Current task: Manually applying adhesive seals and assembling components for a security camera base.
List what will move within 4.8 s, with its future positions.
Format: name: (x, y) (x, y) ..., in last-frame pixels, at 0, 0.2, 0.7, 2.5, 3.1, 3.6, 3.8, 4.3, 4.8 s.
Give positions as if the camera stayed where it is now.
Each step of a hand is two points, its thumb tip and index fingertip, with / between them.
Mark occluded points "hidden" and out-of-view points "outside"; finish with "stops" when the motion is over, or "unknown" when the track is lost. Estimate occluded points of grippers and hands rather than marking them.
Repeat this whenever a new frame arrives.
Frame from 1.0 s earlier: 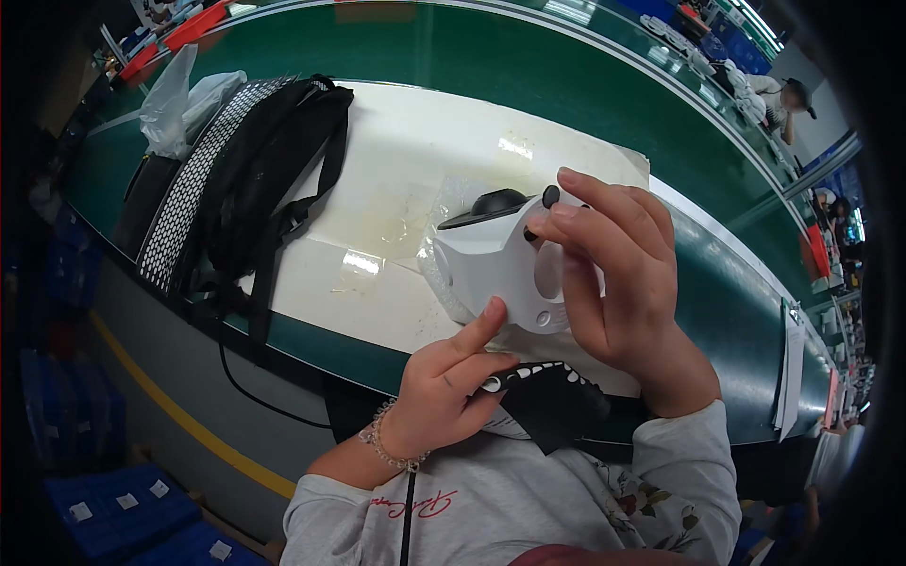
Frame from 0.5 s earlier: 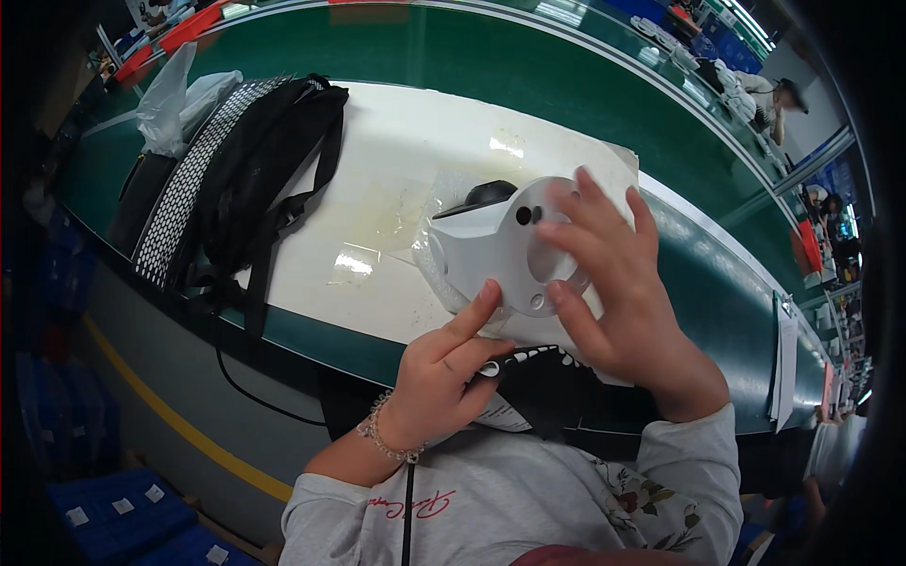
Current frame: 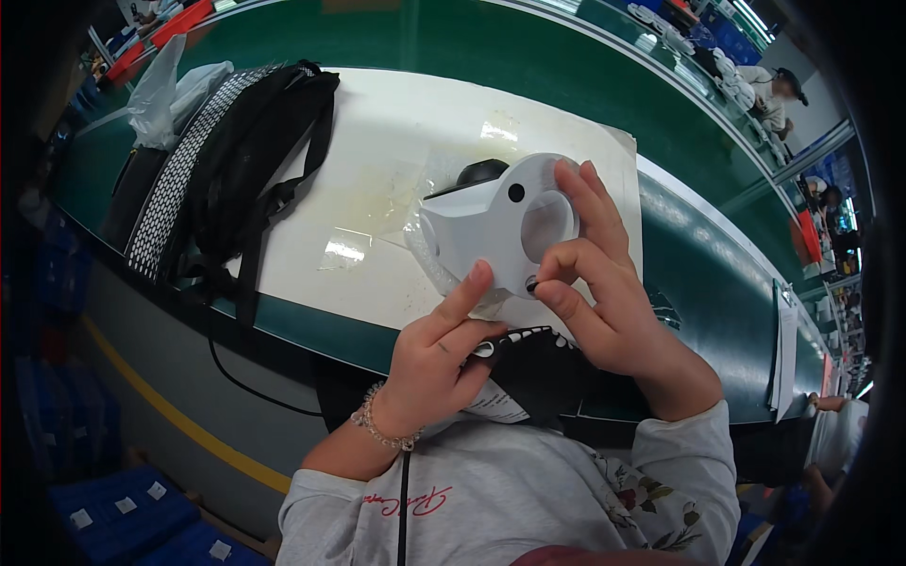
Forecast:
white security camera with round base: (495, 224) (499, 224) (504, 223) (506, 227) (506, 228) (506, 228) (512, 234) (513, 177) (726, 110)
black adhesive pad sheet: (538, 368) (535, 369) (524, 387) (539, 369) (540, 370) (535, 378) stops
round black adhesive pad: (534, 286) (532, 285) (525, 286) (521, 291) (521, 291) (522, 291) (533, 295) (542, 176) hidden
round black adhesive pad: (515, 192) (515, 192) (515, 192) (515, 192) (515, 192) (510, 207) (523, 212) (534, 107) hidden
round black adhesive pad: hidden hidden hidden (574, 265) (578, 262) (577, 264) (586, 270) (595, 194) hidden
right hand: (543, 287)/(552, 283) (549, 305)/(555, 284) (519, 357)/(513, 337) (581, 300)/(583, 262) (603, 274)/(617, 214) (538, 150)/(514, 153) (549, 161)/(524, 157) (595, 79)/(542, 88) (754, 112)/(745, 97)

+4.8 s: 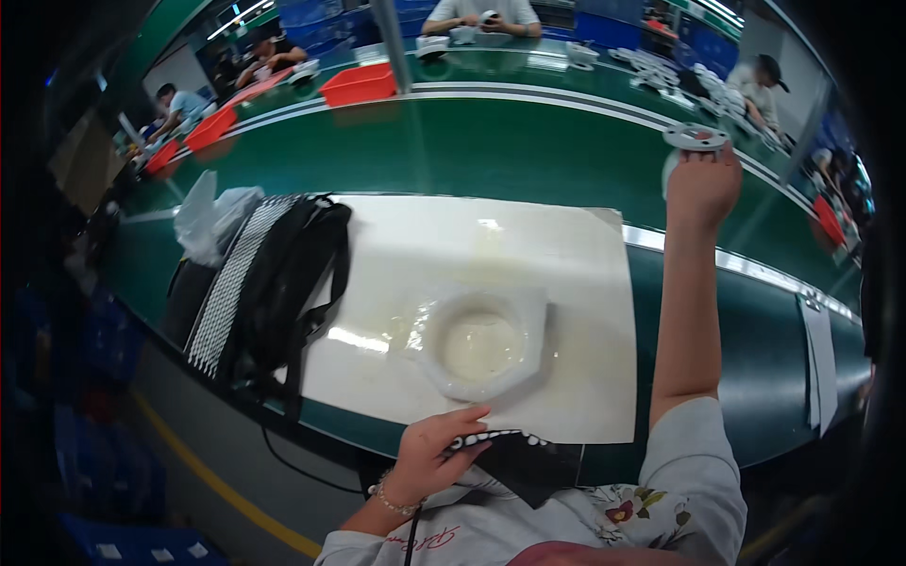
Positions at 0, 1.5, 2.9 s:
white security camera with round base: (695, 153) (658, 187) (657, 168)
right hand: (721, 142)/(711, 128) (613, 190)/(618, 172) (608, 196)/(632, 183)

